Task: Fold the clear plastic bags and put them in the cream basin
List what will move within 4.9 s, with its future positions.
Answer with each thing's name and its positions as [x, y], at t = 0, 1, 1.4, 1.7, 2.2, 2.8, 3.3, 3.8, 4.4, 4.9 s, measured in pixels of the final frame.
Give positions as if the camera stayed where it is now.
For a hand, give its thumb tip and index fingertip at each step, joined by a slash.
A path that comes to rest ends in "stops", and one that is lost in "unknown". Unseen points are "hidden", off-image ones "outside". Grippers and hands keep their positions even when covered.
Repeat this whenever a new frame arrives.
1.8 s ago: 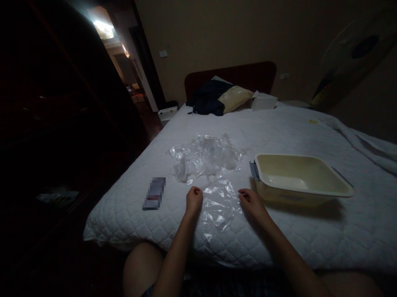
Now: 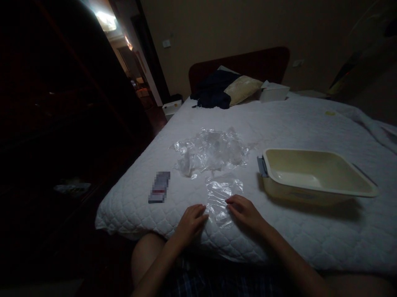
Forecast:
left hand: [202, 223]/[209, 216] [216, 201]/[215, 195] [216, 198]/[215, 194] [211, 200]/[211, 196] [210, 201]/[211, 196] [211, 205]/[216, 204] [212, 209]/[216, 206] [212, 209]/[217, 207] [208, 190]/[209, 189] [214, 185]/[211, 181]
right hand: [230, 206]/[226, 204] [223, 204]/[221, 195] [219, 202]/[219, 201] [221, 198]/[221, 201] [223, 198]/[221, 197] [226, 201]/[221, 199] [225, 202]/[221, 201] [235, 190]/[233, 192] [246, 182]/[245, 181] [238, 181]/[239, 180]

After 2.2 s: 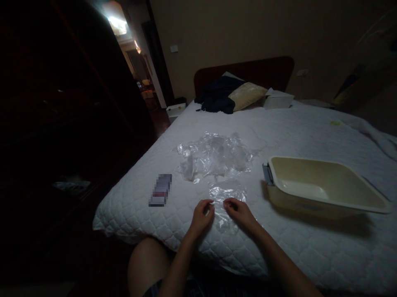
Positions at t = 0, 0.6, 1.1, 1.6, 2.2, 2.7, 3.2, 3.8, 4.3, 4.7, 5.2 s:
clear plastic bag: [226, 206] [227, 207] [228, 207] [231, 210] [233, 211] [230, 212] [229, 213] stops
left hand: [212, 207]/[214, 202] [213, 212]/[218, 211] [214, 215]/[219, 212] [215, 215]/[219, 214] [210, 196]/[211, 194] [216, 190]/[214, 186] [215, 191]/[213, 187] [211, 195]/[213, 193] [213, 191]/[214, 196] [211, 193]/[212, 190] [218, 211]/[220, 198]
right hand: [226, 205]/[223, 204] [229, 208]/[224, 205] [228, 209]/[224, 208] [239, 198]/[237, 199] [250, 189]/[249, 187] [242, 188]/[243, 187] [245, 192]/[245, 190] [247, 194]/[246, 193] [243, 194]/[244, 197] [243, 193]/[243, 190] [238, 215]/[233, 196]

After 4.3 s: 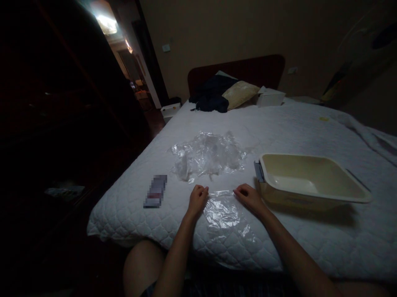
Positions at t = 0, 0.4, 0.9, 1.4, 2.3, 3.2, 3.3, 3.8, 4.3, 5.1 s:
left hand: [208, 190]/[208, 195] [206, 192]/[206, 189] [212, 209]/[215, 197] [209, 210]/[212, 195] [205, 199]/[205, 193] [206, 202]/[209, 202] [206, 206]/[211, 205] [206, 208]/[212, 204] [212, 194]/[213, 186] [213, 200]/[216, 198]
right hand: [237, 191]/[238, 194] [237, 191]/[237, 188] [232, 213]/[227, 194] [241, 198]/[236, 189] [234, 192]/[233, 190] [239, 200]/[234, 199] [239, 203]/[233, 203] [240, 203]/[234, 201] [240, 189]/[236, 184] [240, 195]/[235, 193]

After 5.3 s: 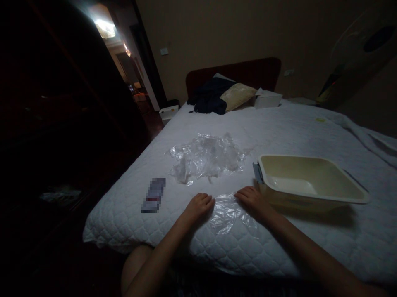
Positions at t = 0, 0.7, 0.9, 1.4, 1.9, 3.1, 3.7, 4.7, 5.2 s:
left hand: [212, 206]/[217, 202] [212, 218]/[218, 206] [213, 221]/[218, 209] [212, 221]/[218, 208] [212, 221]/[217, 206] [210, 208]/[209, 199] [207, 208]/[210, 202] [213, 207]/[213, 200] [209, 210]/[214, 207]
right hand: [240, 200]/[234, 197] [242, 206]/[237, 203] [242, 194]/[239, 196] [222, 193]/[217, 194] [247, 191]/[244, 191] [239, 197]/[240, 197] [243, 203]/[239, 200] [240, 201]/[237, 199] [243, 203]/[238, 202]

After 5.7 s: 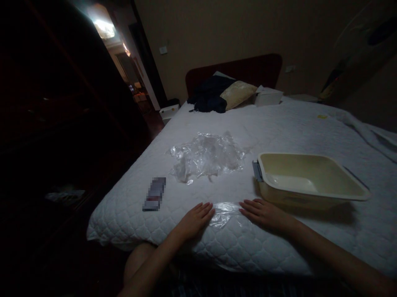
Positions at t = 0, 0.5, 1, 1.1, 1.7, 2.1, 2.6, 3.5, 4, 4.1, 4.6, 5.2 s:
left hand: [206, 222]/[216, 212] [211, 231]/[218, 215] [212, 231]/[218, 215] [212, 232]/[218, 215] [205, 224]/[210, 210] [207, 209]/[207, 204] [210, 205]/[210, 203] [213, 218]/[219, 215] [213, 206]/[214, 203] [215, 201]/[213, 202] [212, 199]/[210, 201] [212, 202]/[211, 191]
right hand: [255, 215]/[239, 212] [238, 213]/[228, 202] [234, 229]/[227, 209] [239, 225]/[233, 206] [249, 221]/[241, 204] [247, 202]/[243, 195] [240, 198]/[240, 199] [249, 215]/[243, 210] [242, 200]/[241, 200] [240, 199]/[239, 198] [238, 199]/[238, 196] [241, 203]/[239, 190]

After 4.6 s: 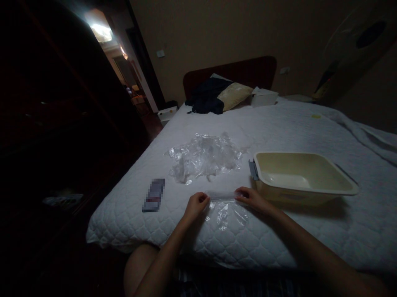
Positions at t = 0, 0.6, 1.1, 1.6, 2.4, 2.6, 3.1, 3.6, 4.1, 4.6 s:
left hand: [210, 198]/[208, 201] [210, 201]/[209, 191] [212, 202]/[210, 192] [210, 204]/[209, 200] [209, 200]/[206, 199] [209, 200]/[208, 198] [206, 204]/[207, 200] [202, 221]/[210, 214] [207, 233]/[214, 217] [210, 236]/[216, 216]
right hand: [235, 197]/[235, 195] [239, 201]/[236, 188] [239, 198]/[237, 190] [240, 204]/[241, 200] [236, 199]/[235, 193] [236, 198]/[236, 196] [242, 202]/[238, 202] [245, 212]/[239, 210] [251, 207]/[241, 204] [221, 235]/[213, 212]

